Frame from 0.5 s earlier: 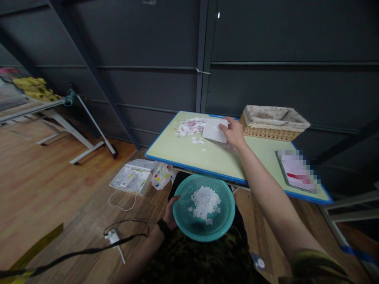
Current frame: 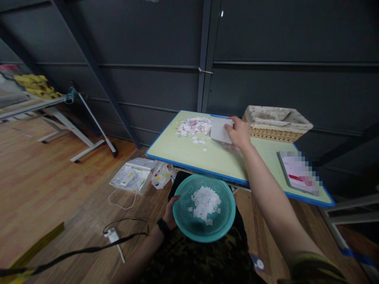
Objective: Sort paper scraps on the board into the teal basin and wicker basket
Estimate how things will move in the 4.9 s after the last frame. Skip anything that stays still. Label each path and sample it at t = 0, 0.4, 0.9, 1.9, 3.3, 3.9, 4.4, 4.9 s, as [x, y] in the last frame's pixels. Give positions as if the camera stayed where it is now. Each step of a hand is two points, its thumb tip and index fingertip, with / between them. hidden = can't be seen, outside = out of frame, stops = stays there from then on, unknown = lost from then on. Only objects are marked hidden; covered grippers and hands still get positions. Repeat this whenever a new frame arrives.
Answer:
teal plastic basin: [204, 208] [204, 208] [204, 208] [205, 204] [199, 199] [198, 198] [201, 201] [203, 204]
white scraper card: [222, 131] [222, 134] [225, 139] [226, 152] [195, 185] [210, 169] [198, 165] [232, 143]
left hand: [181, 198]/[183, 200] [180, 199]/[185, 198] [181, 198]/[188, 196] [181, 194]/[184, 195] [174, 183]/[177, 180] [173, 183]/[177, 182] [175, 185]/[178, 184] unknown
right hand: [227, 126]/[226, 120] [226, 129]/[223, 125] [228, 132]/[225, 130] [230, 146]/[225, 141] [213, 189]/[206, 181] [222, 179]/[216, 171] [211, 179]/[201, 170] [240, 149]/[238, 144]

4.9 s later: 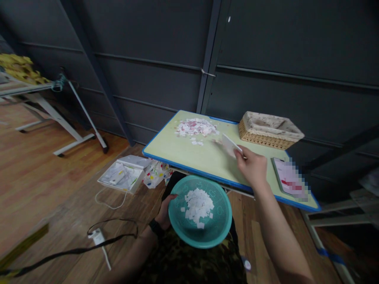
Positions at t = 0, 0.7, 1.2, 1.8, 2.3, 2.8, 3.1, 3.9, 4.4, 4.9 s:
white scraper card: [230, 147] [216, 133] [214, 136] [218, 137] [213, 136] stops
right hand: [237, 153]/[236, 148] [223, 130]/[224, 128] [222, 132]/[221, 129] [224, 130]/[223, 130] [220, 132]/[219, 131] stops

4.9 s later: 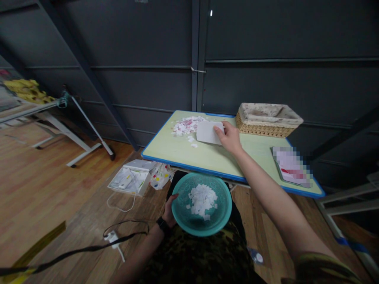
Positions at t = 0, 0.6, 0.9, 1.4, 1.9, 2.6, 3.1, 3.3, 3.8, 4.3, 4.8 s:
teal plastic basin: [202, 204] [202, 204] [202, 204] [202, 204] [194, 196] [193, 196] [194, 196] [194, 196] [196, 199] [200, 205] [199, 204]
white scraper card: [210, 133] [212, 135] [211, 137] [210, 138] [207, 141] [206, 148] [204, 149] [204, 145] [207, 132] [207, 137] [210, 136]
left hand: [179, 196]/[184, 195] [179, 196]/[183, 196] [179, 196]/[185, 194] [179, 195]/[185, 193] [169, 186]/[172, 186] [167, 183]/[170, 185] [168, 183]/[171, 184] [168, 184]/[171, 184] [172, 188]/[173, 186] [178, 197]/[179, 200] [177, 197]/[178, 199]
right hand: [215, 128]/[215, 128] [216, 129]/[217, 129] [214, 130]/[216, 131] [214, 131]/[215, 131] [211, 134]/[212, 133] [209, 141]/[210, 140] [208, 144]/[211, 142] [209, 141]/[213, 140] [214, 128]/[217, 129] stops

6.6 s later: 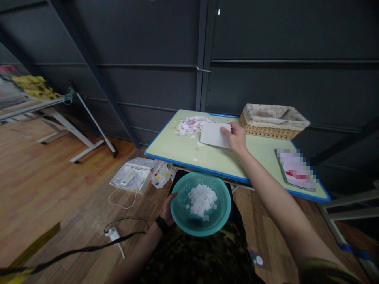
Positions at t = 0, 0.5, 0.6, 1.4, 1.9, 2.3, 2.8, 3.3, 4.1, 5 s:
teal plastic basin: [201, 204] [200, 204] [200, 204] [201, 204] [201, 204] [202, 205] [200, 200] [199, 199] stops
white scraper card: [216, 135] [214, 133] [214, 133] [215, 138] [211, 144] [211, 145] [221, 136] [217, 137] [216, 140] [213, 141]
left hand: [178, 196]/[181, 196] [178, 196]/[182, 194] [178, 196]/[182, 194] [178, 196]/[183, 194] [178, 196]/[183, 194] [179, 195]/[180, 197] [174, 186]/[176, 184] [173, 183]/[176, 183] stops
right hand: [222, 128]/[223, 131] [221, 128]/[222, 125] [221, 128]/[222, 125] [221, 130]/[220, 127] [215, 136]/[214, 133] [215, 137]/[214, 134] [225, 129]/[226, 128] [222, 131]/[223, 128] [222, 138]/[230, 136] [217, 137]/[225, 135]

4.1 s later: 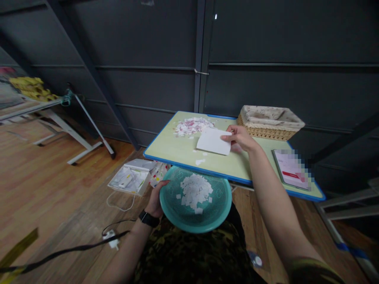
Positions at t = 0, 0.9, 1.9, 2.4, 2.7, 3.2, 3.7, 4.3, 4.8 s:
teal plastic basin: [195, 198] [195, 198] [195, 198] [199, 204] stops
white scraper card: [214, 141] [211, 142] [207, 155] [214, 131] [212, 135] [211, 134] [217, 132] [211, 133] [204, 135]
left hand: [170, 183]/[174, 182] [170, 183]/[173, 183] [169, 183]/[173, 182] [175, 190]/[177, 190] [179, 197]/[181, 198] stops
right hand: [220, 139]/[228, 137] [215, 138]/[222, 136] [215, 150]/[219, 145] [220, 129]/[224, 129] [218, 133]/[221, 133] [219, 133]/[222, 133] [223, 129]/[225, 128] [218, 131]/[219, 128] [211, 136]/[211, 132]

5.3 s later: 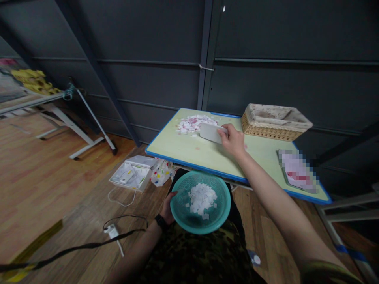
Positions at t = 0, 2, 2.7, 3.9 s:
white scraper card: [213, 133] [209, 147] [216, 130] [215, 133]
right hand: [220, 132]/[220, 129] [216, 159]/[214, 156] [222, 127]/[222, 124] [222, 127]/[221, 125]

